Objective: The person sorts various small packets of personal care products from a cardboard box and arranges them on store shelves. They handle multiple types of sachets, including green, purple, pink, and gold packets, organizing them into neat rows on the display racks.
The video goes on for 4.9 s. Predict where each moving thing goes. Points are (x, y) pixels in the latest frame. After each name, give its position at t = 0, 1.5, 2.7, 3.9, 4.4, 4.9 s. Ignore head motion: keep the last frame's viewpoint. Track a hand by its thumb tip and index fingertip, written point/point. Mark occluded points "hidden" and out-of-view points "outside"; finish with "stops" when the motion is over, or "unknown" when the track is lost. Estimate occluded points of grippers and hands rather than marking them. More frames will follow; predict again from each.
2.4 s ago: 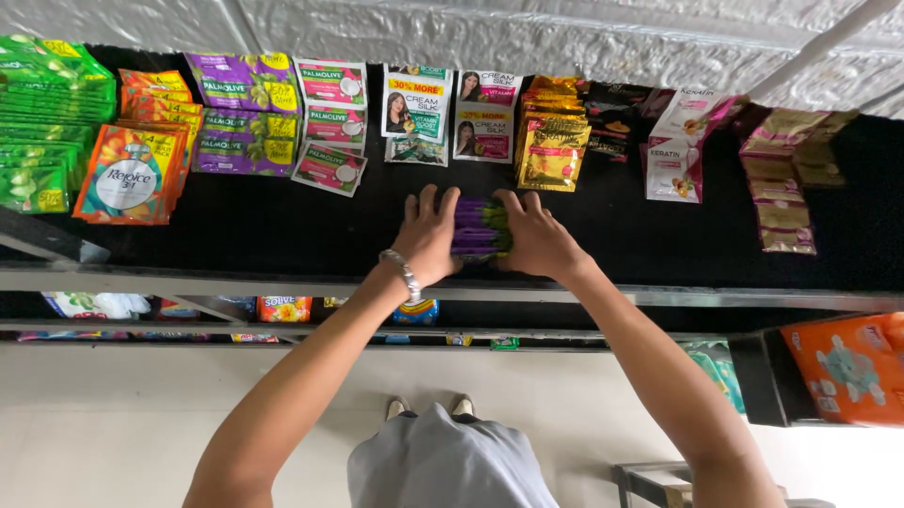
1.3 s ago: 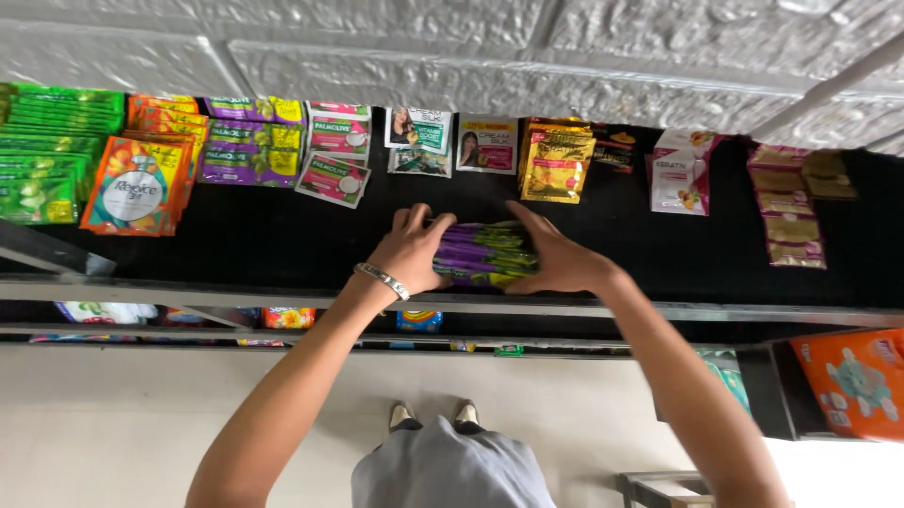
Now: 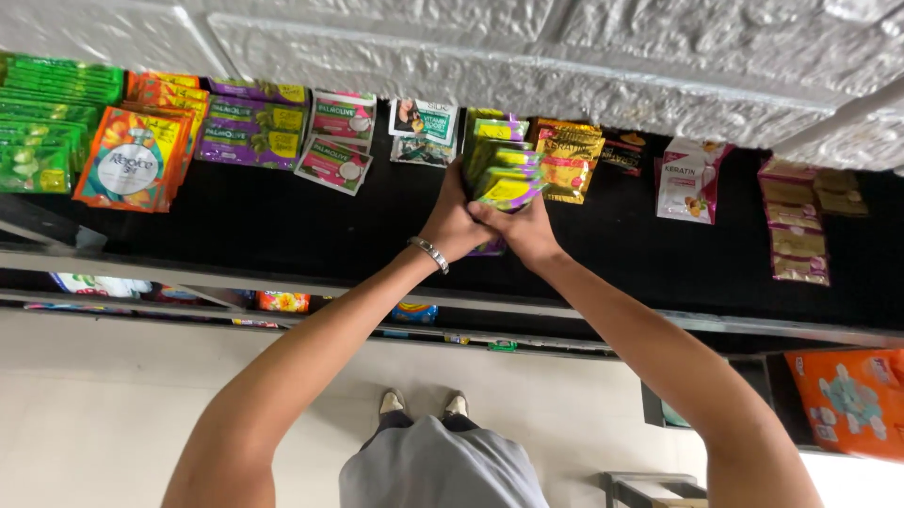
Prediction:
stack of purple Palmolive sachets: (501, 167) (505, 188) (508, 193) (426, 224) (421, 229) (407, 220)
left hand: (508, 223)/(469, 154) (497, 251)/(478, 171) (510, 246)/(489, 179) (388, 217)/(402, 177) (391, 242)/(398, 211) (373, 245)/(377, 191)
right hand: (477, 208)/(493, 176) (483, 246)/(488, 192) (487, 242)/(487, 213) (442, 251)/(433, 153) (398, 283)/(410, 172) (426, 250)/(416, 187)

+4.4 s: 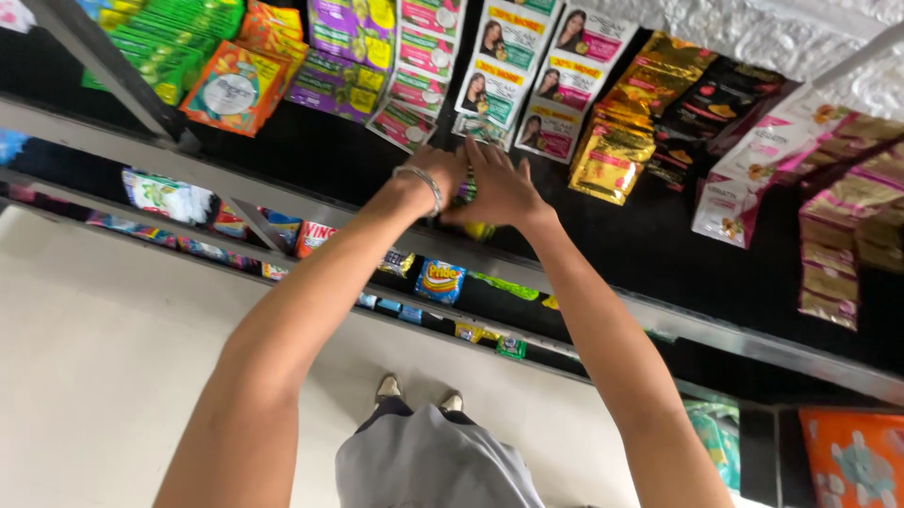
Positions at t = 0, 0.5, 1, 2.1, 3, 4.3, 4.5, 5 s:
stack of purple Palmolive sachets: (470, 195) (458, 186) (422, 190) (341, 97) (353, 116) (359, 113) (366, 114) (327, 120)
left hand: (439, 204)/(451, 178) (422, 204)/(436, 156) (390, 194)/(406, 163) (294, 112)/(315, 73) (321, 138)/(346, 55) (349, 156)/(370, 91) (347, 156)/(369, 89) (321, 103)/(330, 67)
right hand: (442, 233)/(472, 138) (470, 215)/(472, 158) (430, 218)/(437, 175) (342, 121)/(364, 87) (358, 81)/(364, 53) (389, 86)/(378, 91) (399, 77)/(406, 87) (366, 81)/(365, 79)

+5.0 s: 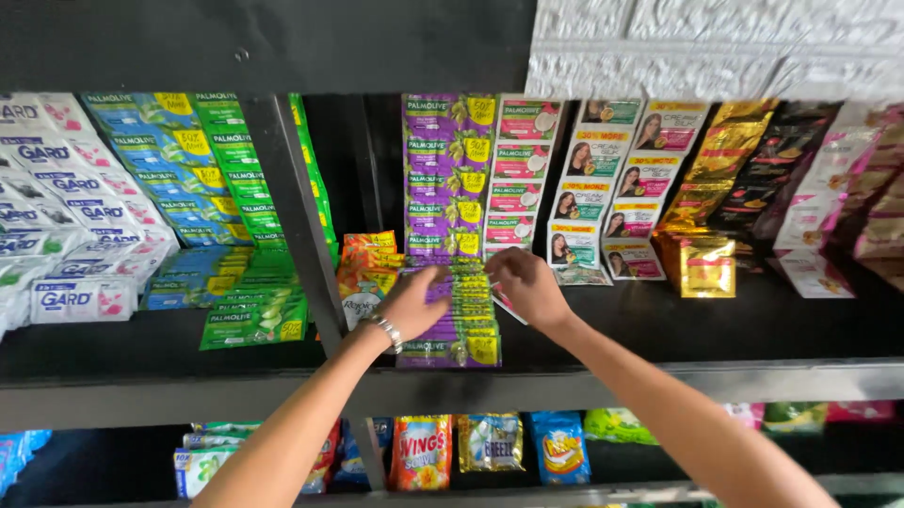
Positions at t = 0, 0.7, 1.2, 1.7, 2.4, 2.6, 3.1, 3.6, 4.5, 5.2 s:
pink and white Palmolive sachet strip: (506, 296) (506, 296) (506, 296) (506, 296) (525, 300) (520, 302) (524, 289) (551, 281) hidden hidden
left hand: (451, 303)/(444, 271) outside outside outside (501, 286)/(511, 276) (503, 297)/(507, 284) (502, 309)/(502, 307) (539, 327)/(542, 303) outside unknown
right hand: (497, 268)/(490, 269) outside outside outside (537, 305)/(547, 287) (522, 318)/(522, 287) (546, 306)/(531, 299) (699, 338)/(682, 314) unknown

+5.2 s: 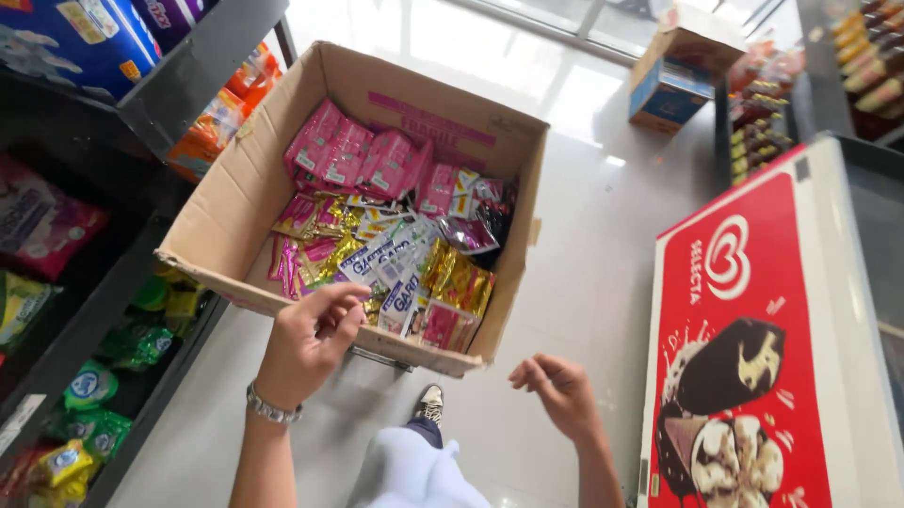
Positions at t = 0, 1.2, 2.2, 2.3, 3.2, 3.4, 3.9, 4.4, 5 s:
white and pink Cream Silk sachet: hidden hidden hidden (456, 198) (456, 198) (459, 198) (412, 185) (400, 203) (333, 205)
left hand: (354, 310)/(364, 285) (398, 302)/(393, 303) (386, 298)/(388, 311) (372, 297)/(377, 301) (479, 242)/(473, 237) (471, 243)/(469, 226) (395, 212)/(397, 218) (385, 215)/(367, 209) (358, 230)/(352, 236)
right hand: (528, 365)/(519, 378) (425, 284)/(407, 287) (431, 265)/(419, 269) (415, 244)/(405, 246) (455, 191)/(451, 194) (474, 195)/(462, 191) (413, 158)/(405, 185) (407, 202)/(396, 208) (359, 208)/(356, 213)

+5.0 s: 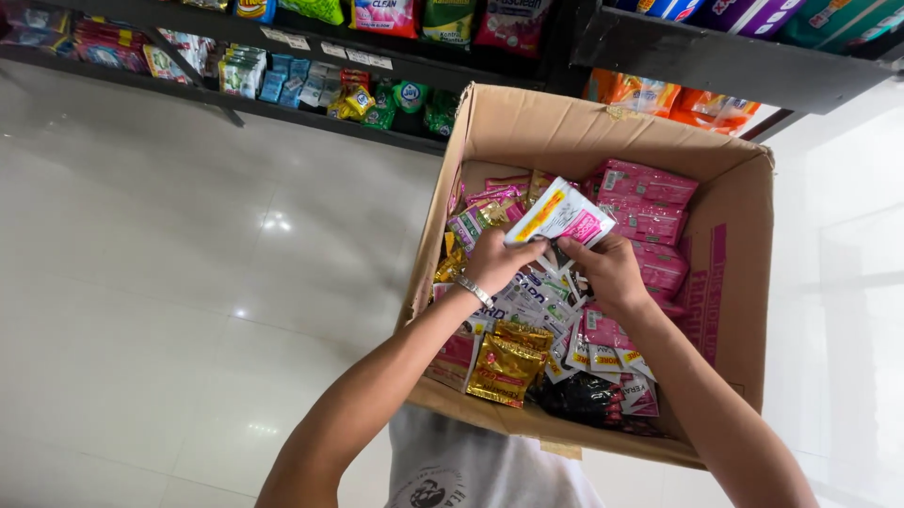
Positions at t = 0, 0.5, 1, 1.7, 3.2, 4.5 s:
white and pink Cream Silk sachet: (561, 220) (550, 214) (683, 147) (539, 250) (532, 267) (532, 267)
bundle of pink Palmolive sachets: (607, 325) (607, 325) (607, 325) (607, 325) (607, 325) (626, 320)
left hand: (541, 251)/(535, 246) (534, 241)/(522, 221) (464, 175)/(458, 155) (491, 190)/(489, 176) (572, 339)/(578, 337) (521, 325)/(512, 318)
right hand: (562, 246)/(558, 245) (576, 236)/(567, 235) (702, 174)/(701, 175) (585, 264)/(580, 254) (641, 364)/(643, 353) (609, 320)/(612, 293)

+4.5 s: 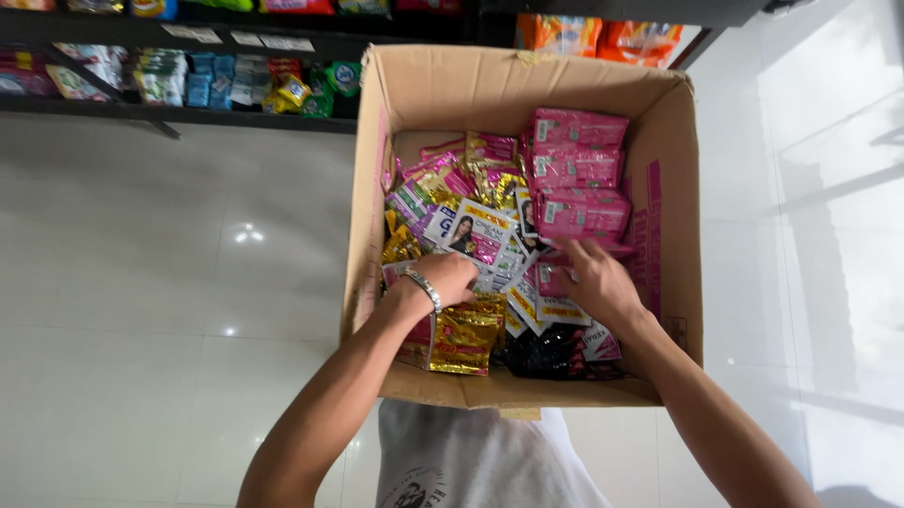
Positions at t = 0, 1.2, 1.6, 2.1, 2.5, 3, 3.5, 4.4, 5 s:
bundle of pink Palmolive sachets: (568, 271) (522, 234) (521, 227) (542, 224) (543, 231) (519, 250) (512, 240) (520, 235) (520, 242)
left hand: (473, 294)/(464, 289) (502, 259)/(488, 182) (505, 256)/(471, 171) (464, 244)/(502, 191) (488, 270)/(504, 223) (492, 246)/(482, 222) (482, 219)/(470, 194) (482, 221)/(475, 203) (486, 225)/(485, 226)
right hand: (557, 274)/(558, 246) (560, 238)/(536, 214) (527, 286)/(527, 235) (573, 210)/(569, 191) (571, 217)/(573, 209) (558, 225)/(533, 224) (552, 230)/(542, 221) (552, 232)/(540, 232) (552, 232)/(543, 233)

